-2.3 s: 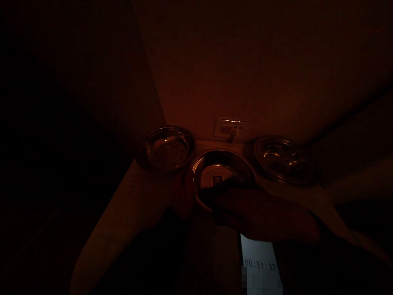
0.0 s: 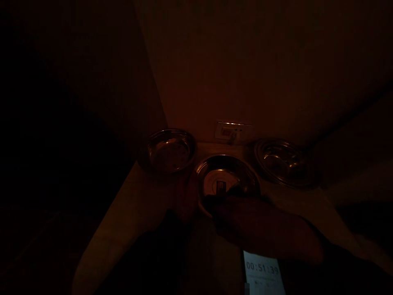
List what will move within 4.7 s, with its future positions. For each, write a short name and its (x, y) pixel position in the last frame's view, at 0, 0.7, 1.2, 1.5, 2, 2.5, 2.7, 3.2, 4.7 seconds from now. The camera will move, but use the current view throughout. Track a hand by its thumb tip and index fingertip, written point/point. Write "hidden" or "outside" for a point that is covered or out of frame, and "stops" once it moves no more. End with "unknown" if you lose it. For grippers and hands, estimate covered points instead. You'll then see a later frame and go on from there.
round steel plate with sticker: (227, 188) (225, 190) (224, 192) (224, 194) (226, 197) (229, 199) (227, 199) (227, 198) (233, 195)
dark green cloth: (224, 202) (223, 204) (225, 209) (231, 207) (251, 206) (247, 205) (238, 201) (227, 200) (219, 202)
left hand: (196, 170)/(202, 171) (192, 173)/(202, 174) (189, 176)/(199, 174) (188, 177)/(198, 174) unknown
right hand: (218, 226)/(210, 216) (216, 228)/(209, 214) (212, 233)/(211, 219) (225, 236)/(220, 222) (266, 188)/(251, 186) (244, 190)/(236, 172) (236, 183)/(231, 166) (224, 190)/(218, 182) (222, 201)/(215, 202)

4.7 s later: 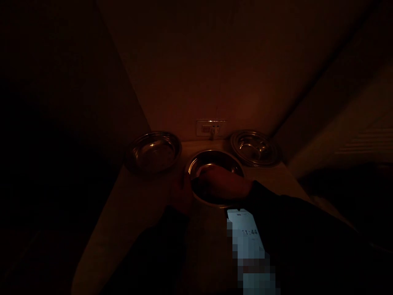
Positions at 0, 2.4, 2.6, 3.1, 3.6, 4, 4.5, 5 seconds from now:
dark green cloth: (204, 187) (211, 191) (204, 186) (219, 180) (208, 193) (212, 177) (207, 185) (206, 187)
right hand: (206, 185)/(201, 188) (213, 192)/(207, 195) (202, 183)/(192, 180) (214, 167)/(211, 168) (211, 191)/(206, 193) (210, 167)/(207, 168) (208, 180)/(203, 180) (207, 187)/(200, 187)

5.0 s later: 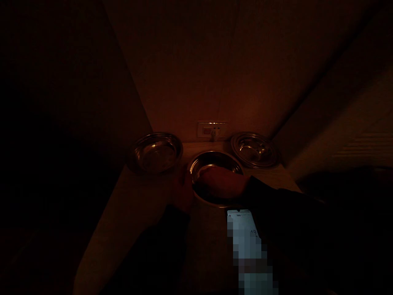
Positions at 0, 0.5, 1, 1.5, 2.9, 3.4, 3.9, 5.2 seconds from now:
dark green cloth: (207, 188) (207, 180) (213, 193) (218, 190) (207, 179) (207, 184) (224, 184) (208, 176)
right hand: (208, 187)/(202, 188) (202, 176)/(197, 175) (216, 193)/(210, 196) (223, 193)/(218, 199) (207, 175)/(201, 176) (206, 180)/(200, 180) (223, 178)/(223, 180) (205, 171)/(202, 171)

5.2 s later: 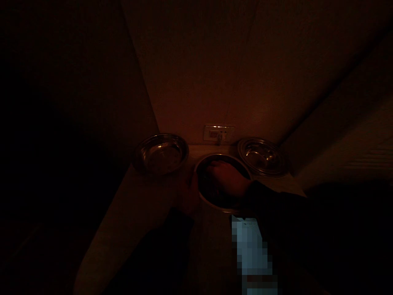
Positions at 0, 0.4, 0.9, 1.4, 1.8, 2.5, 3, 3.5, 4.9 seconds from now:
dark green cloth: (213, 181) (217, 196) (223, 185) (211, 188) (212, 191) (229, 190) (213, 191) (211, 188) (216, 191)
right hand: (211, 175)/(207, 175) (219, 197)/(218, 202) (223, 174)/(220, 175) (209, 186)/(204, 185) (211, 187)/(204, 188) (229, 185)/(227, 186) (214, 188)/(208, 188) (210, 185)/(205, 185) (217, 194)/(212, 197)

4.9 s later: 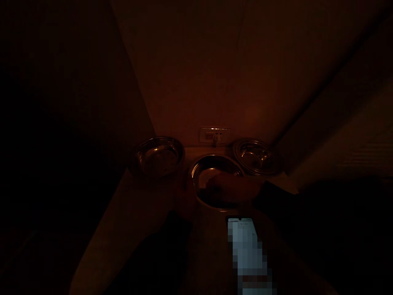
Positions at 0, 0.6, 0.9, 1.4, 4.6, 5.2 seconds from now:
round steel plate with sticker: (218, 183) (224, 185) (231, 191) (236, 195) (216, 182) (218, 183)
dark green cloth: (212, 193) (227, 180) (231, 198) (242, 216) hidden (216, 202)
left hand: (190, 172)/(193, 167) (203, 187)/(199, 179) (208, 184)/(209, 178) (220, 193)/(216, 181) (190, 180)/(195, 184) (190, 178)/(194, 180)
right hand: (212, 196)/(208, 198) (226, 185)/(220, 165) (233, 214)/(222, 176) (255, 198)/(236, 193) unknown

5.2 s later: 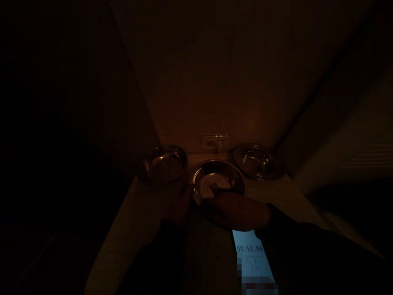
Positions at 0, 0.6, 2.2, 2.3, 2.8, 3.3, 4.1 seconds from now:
dark green cloth: (216, 205) (213, 206) hidden (217, 198) (236, 183) (226, 166) (202, 163)
left hand: (192, 183)/(196, 185) (191, 182)/(195, 185) (188, 178)/(191, 177) (187, 178)/(190, 177) (187, 180)/(191, 177) (187, 181)/(189, 175) (187, 180)/(190, 173)

